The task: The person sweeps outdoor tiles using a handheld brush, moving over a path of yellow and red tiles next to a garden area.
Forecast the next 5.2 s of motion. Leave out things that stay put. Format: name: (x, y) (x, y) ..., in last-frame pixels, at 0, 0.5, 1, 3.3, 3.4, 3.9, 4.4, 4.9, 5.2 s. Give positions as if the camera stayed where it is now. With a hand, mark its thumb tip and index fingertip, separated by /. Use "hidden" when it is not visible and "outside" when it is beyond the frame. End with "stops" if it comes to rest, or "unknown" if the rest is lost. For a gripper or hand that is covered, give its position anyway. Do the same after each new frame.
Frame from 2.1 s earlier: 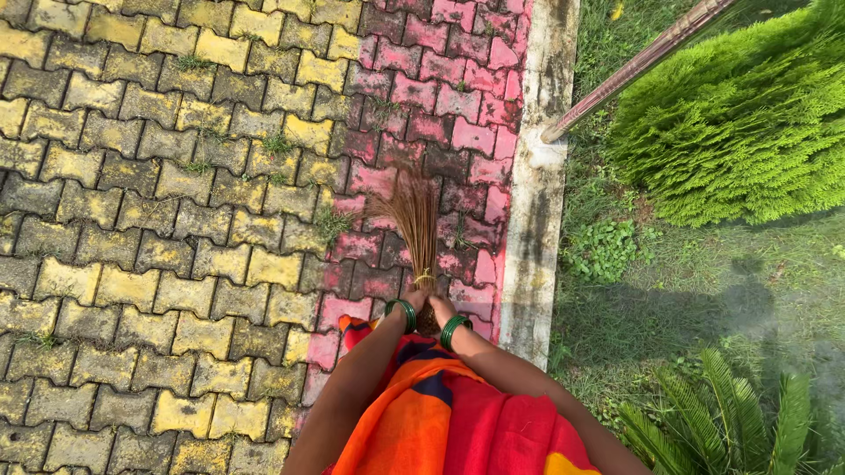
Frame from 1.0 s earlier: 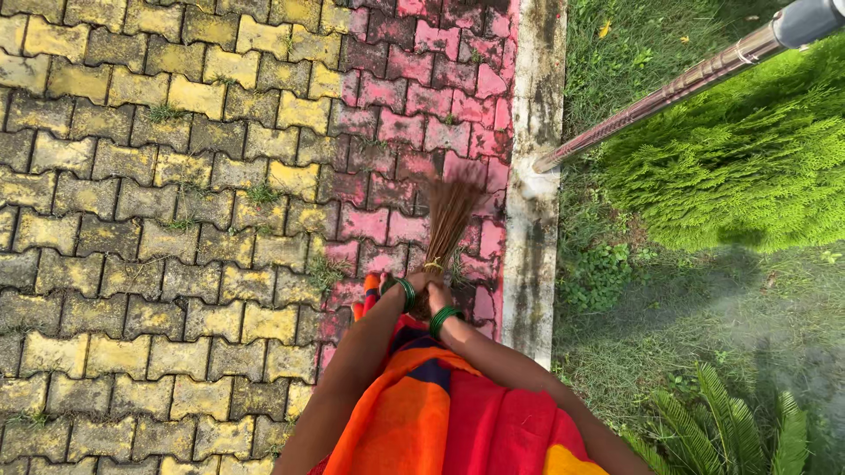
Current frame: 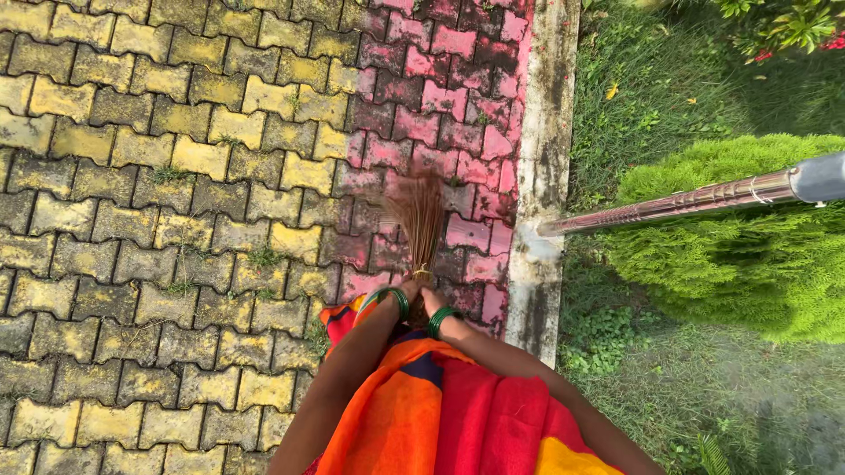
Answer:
brown stick hand broom: (422, 241) (398, 182) (426, 150) outside outside outside outside outside outside
left hand: (426, 272)/(429, 274) (424, 237)/(415, 228) (428, 178)/(426, 180) outside outside outside outside outside outside
right hand: (420, 281)/(420, 283) (418, 244)/(412, 235) (418, 189)/(412, 196) outside outside outside outside outside outside

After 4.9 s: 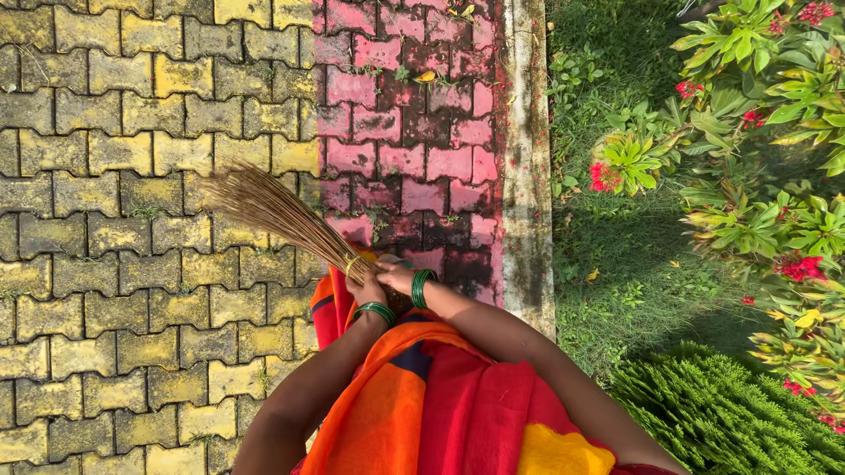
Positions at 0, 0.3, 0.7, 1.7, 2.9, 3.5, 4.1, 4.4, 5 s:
brown stick hand broom: (306, 234) (443, 214) (407, 169) (375, 95) outside outside outside outside outside
left hand: (369, 272)/(348, 275) (428, 249)/(433, 248) (392, 222)/(397, 215) (351, 144)/(349, 131) (272, 20)/(264, 21) outside outside outside outside
right hand: (372, 274)/(366, 258) (412, 240)/(404, 241) (386, 224)/(382, 220) (341, 147)/(341, 146) (263, 20)/(265, 18) outside outside outside outside

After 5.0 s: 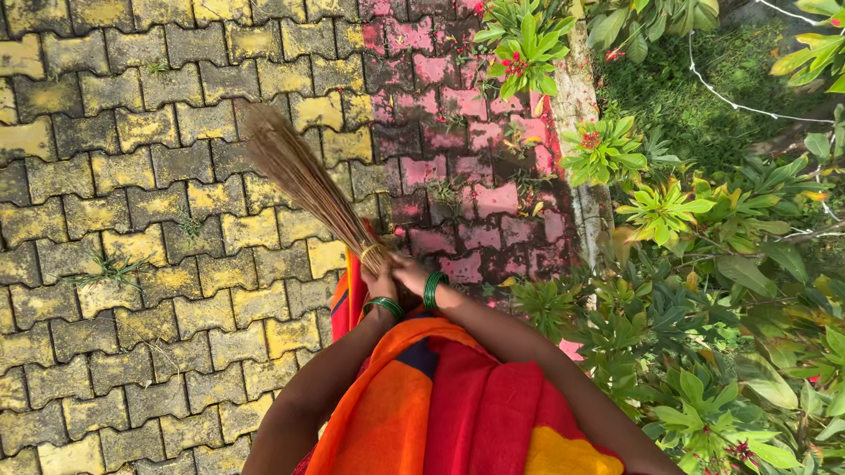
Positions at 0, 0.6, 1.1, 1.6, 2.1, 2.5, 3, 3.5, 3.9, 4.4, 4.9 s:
brown stick hand broom: (327, 205) (490, 170) (301, 106) (435, 76) (365, 19) (332, 17) outside outside outside outside outside
left hand: (390, 258)/(370, 256) (450, 191)/(452, 194) (355, 165)/(337, 170) (419, 119)/(414, 113) (381, 82)/(360, 84) (366, 52)/(357, 65) outside outside outside outside outside
right hand: (389, 264)/(386, 245) (439, 226)/(448, 226) (352, 175)/(345, 158) (417, 135)/(431, 130) (380, 74)/(374, 74) (367, 54)/(357, 63) outside outside outside outside outside

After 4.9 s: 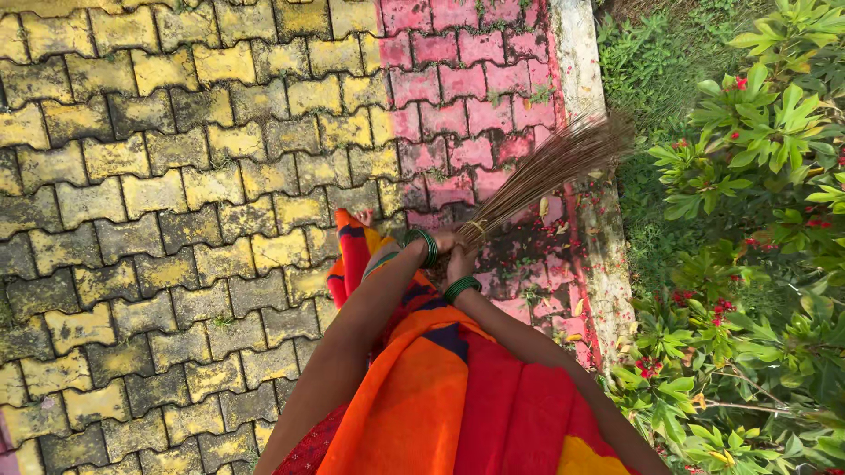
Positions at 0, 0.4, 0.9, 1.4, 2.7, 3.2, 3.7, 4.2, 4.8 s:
brown stick hand broom: (512, 195) (332, 160) (406, 150) (434, 60) outside (538, 69) (451, 165) (527, 54) (493, 148)
left hand: (471, 238)/(467, 222) (378, 211)/(369, 214) (419, 191)/(415, 201) (428, 120)/(413, 126) (487, 2)/(477, 15) (477, 71)/(480, 78) (411, 132)/(407, 142) (488, 50)/(481, 55) (474, 81)/(474, 99)
right hand: (457, 244)/(440, 249) (375, 218)/(369, 206) (394, 197)/(389, 207) (424, 118)/(424, 116) (469, 17)/(459, 30) (468, 60)/(470, 74) (413, 111)/(417, 126) (499, 28)/(501, 49) (475, 71)/(464, 102)

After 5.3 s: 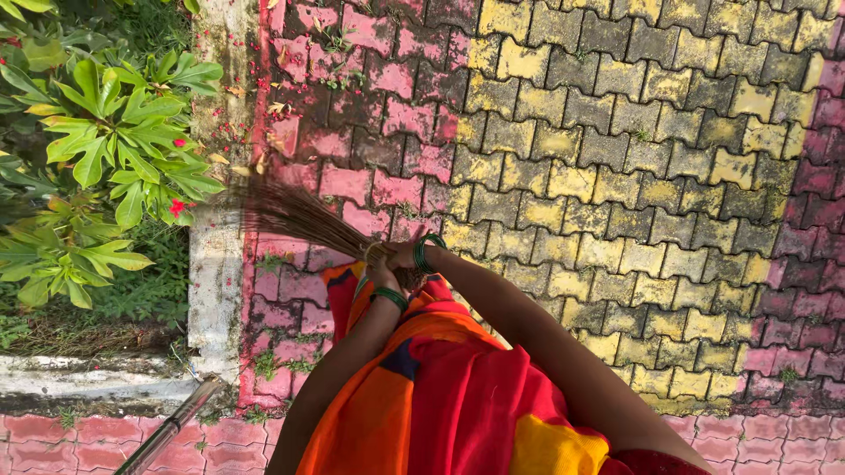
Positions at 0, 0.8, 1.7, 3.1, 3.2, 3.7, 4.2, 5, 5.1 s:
brown stick hand broom: (330, 231) (505, 153) (576, 91) outside outside outside outside outside outside
left hand: (387, 245)/(386, 241) (477, 187)/(472, 183) (539, 126)/(534, 133) (590, 6)/(560, 13) outside outside outside outside outside
right hand: (381, 271)/(372, 247) (460, 182)/(470, 175) (523, 128)/(526, 127) outside outside outside outside outside outside

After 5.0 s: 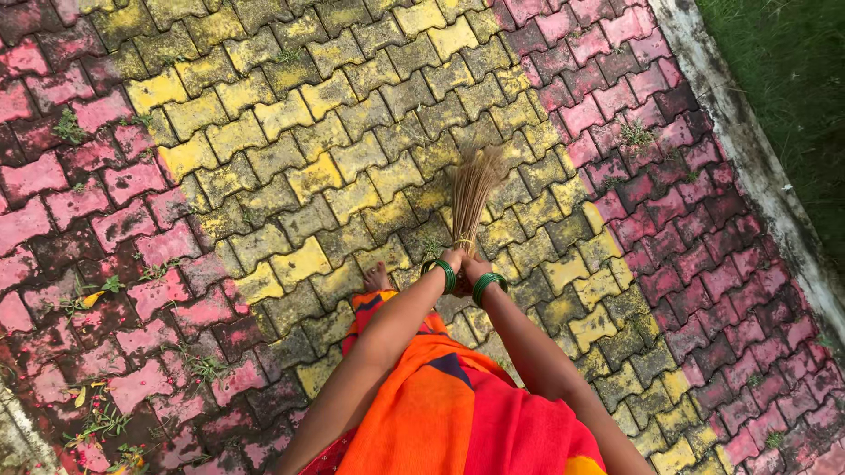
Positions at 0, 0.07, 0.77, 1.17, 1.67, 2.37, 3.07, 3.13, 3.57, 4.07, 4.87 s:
brown stick hand broom: (467, 215) (450, 209) (346, 152) (433, 149) (210, 122) (200, 174) (215, 39) (223, 39) (58, 107) (232, 15) (143, 17)
left hand: (466, 250)/(458, 254) (457, 241)/(448, 248) (395, 207)/(390, 208) (432, 167)/(431, 183) (304, 147)/(291, 158) (251, 186)/(255, 203) (229, 75)/(235, 82) (231, 74)/(233, 84) (138, 83)/(142, 118) (232, 50)/(246, 68) (190, 62)/(187, 72)
right hand: (461, 256)/(459, 251) (457, 246)/(454, 250) (400, 226)/(404, 201) (425, 169)/(412, 184) (323, 159)/(314, 138) (246, 193)/(257, 200) (223, 99)/(234, 96) (218, 91)/(228, 94) (156, 91)/(158, 92) (183, 48)/(207, 58) (167, 72)/(191, 70)

